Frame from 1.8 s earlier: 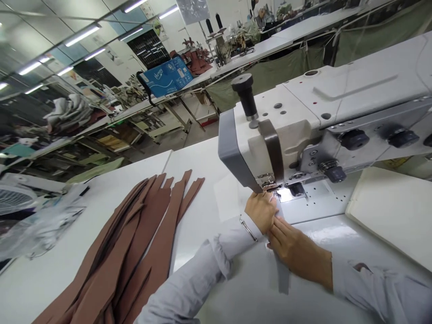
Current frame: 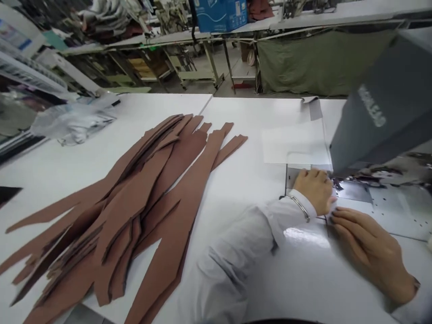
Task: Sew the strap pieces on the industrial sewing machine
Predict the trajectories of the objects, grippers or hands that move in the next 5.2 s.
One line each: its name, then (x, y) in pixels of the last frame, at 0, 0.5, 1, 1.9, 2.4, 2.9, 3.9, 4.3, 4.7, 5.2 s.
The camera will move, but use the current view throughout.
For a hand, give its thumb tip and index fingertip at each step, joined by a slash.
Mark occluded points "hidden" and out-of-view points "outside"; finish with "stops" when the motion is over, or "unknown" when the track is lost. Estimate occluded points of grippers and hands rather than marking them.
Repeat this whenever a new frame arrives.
brown strap piece with grey backing: (331, 207) (323, 161) (324, 161) (322, 165) (315, 185) (322, 174) (294, 161) (291, 177) (311, 152) (298, 139)
thin white sheet: (294, 146) (289, 144) (290, 144) (290, 145) (292, 145) (283, 134) (262, 113) (256, 133) (273, 121) (284, 120)
left hand: (337, 198)/(327, 185) (347, 205)/(327, 181) (335, 205)/(325, 180) (313, 184)/(323, 182) (314, 177)/(314, 174) unknown
right hand: (338, 229)/(331, 219) (335, 228)/(327, 223) (337, 230)/(328, 229) (410, 195)/(406, 192) (316, 217)/(316, 197) (318, 217)/(313, 211) (326, 215)/(323, 206) (328, 216)/(322, 212) (318, 218)/(309, 212) (323, 239)/(307, 232)

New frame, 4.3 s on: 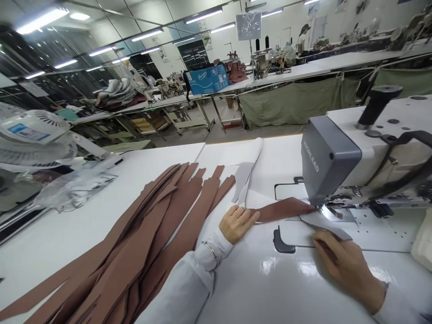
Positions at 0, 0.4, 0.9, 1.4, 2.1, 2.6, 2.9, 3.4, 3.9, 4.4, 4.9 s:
brown strap piece with grey backing: (280, 210) (291, 185) (281, 173) hidden hidden hidden hidden hidden hidden hidden hidden
thin white sheet: (244, 176) (255, 166) (266, 159) hidden hidden hidden hidden hidden hidden hidden hidden
brown strap piece with grey backing: hidden hidden hidden hidden (178, 256) outside outside (352, 318) (345, 309) (344, 306) (348, 308)
left hand: (248, 217)/(259, 215) (308, 208)/(305, 201) (301, 203)/(305, 200) (269, 197)/(269, 190) (200, 242)/(192, 224) outside/(322, 320) (372, 316)/(349, 318) (323, 239)/(324, 224) (322, 221)/(317, 204) (323, 225)/(326, 222) (323, 227)/(321, 219)
right hand: (319, 245)/(313, 241) (313, 248)/(303, 243) (321, 270)/(305, 265) (324, 268)/(310, 271) (325, 269)/(312, 271) (327, 301)/(307, 277) (379, 304)/(358, 293) (349, 290)/(325, 265) (344, 277)/(324, 252) (340, 268)/(321, 244) (344, 270)/(326, 261)

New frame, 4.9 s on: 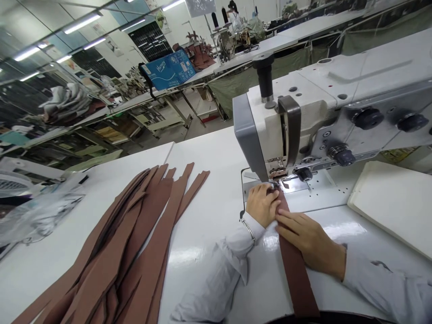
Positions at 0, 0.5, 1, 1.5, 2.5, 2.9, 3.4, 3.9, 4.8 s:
brown strap piece with grey backing: (293, 263) (295, 266) (290, 276) (294, 270) (296, 268) (295, 260) (291, 250) (286, 243) (282, 203)
left hand: (280, 201)/(279, 194) (285, 221)/(284, 208) (279, 209)/(281, 201) (279, 202)/(279, 193) (284, 215)/(285, 201) (283, 211)/(283, 198) (288, 215)/(284, 203) (281, 203)/(281, 196) (403, 223)/(399, 226)
right hand: (289, 234)/(277, 229) (288, 274)/(287, 277) (295, 291)/(274, 269) (288, 272)/(289, 259) unknown

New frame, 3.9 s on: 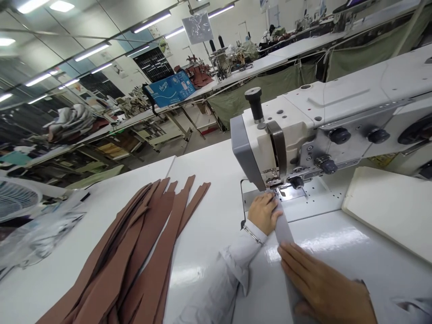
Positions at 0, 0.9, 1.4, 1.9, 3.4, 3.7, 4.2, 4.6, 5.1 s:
brown strap piece with grey backing: (288, 250) (282, 211) (282, 209) hidden (298, 272) (299, 269) (299, 270) (300, 270) (298, 266)
thin white sheet: hidden outside outside (277, 262) (251, 268) stops
left hand: (282, 211)/(281, 204) (395, 225)/(393, 228) (406, 223)/(404, 223) (268, 299)/(270, 301) (296, 263)/(293, 241) (297, 266)/(292, 241) (295, 268)/(288, 242) stops
right hand: (288, 296)/(281, 263) (297, 305)/(290, 285) (299, 310)/(289, 284) unknown

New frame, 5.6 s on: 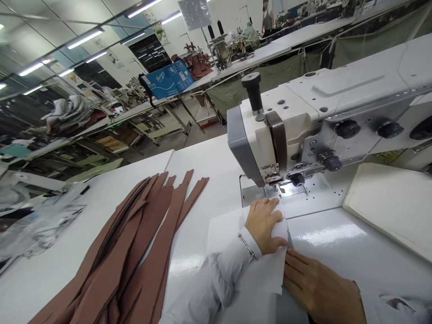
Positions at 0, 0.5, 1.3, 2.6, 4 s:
brown strap piece with grey backing: (288, 248) (284, 241) (278, 240) (279, 225) (278, 212)
thin white sheet: (244, 248) (241, 238) (233, 224) (233, 204) (230, 185)
left hand: (287, 247)/(282, 222) (293, 235)/(279, 215) (270, 232)/(278, 203) (272, 212)/(276, 202) (276, 206)/(275, 198)
right hand: (290, 278)/(273, 273) (285, 269)/(274, 261) (281, 263)/(271, 252) (271, 252)/(266, 240) (276, 242)/(264, 233)

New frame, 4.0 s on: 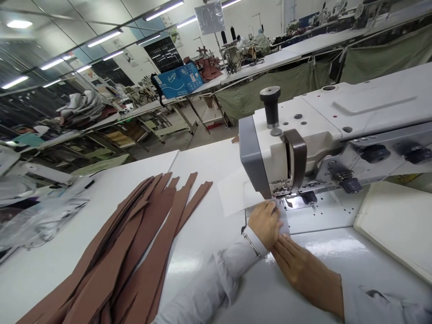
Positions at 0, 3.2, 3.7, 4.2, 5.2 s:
thin white sheet: (235, 193) (241, 187) stops
brown strap piece with grey backing: hidden hidden (248, 302) (305, 307) (297, 289)
right hand: (281, 259)/(268, 248) (279, 307)/(268, 295) outside/(266, 316) (305, 267)/(291, 269) (297, 259)/(281, 250)

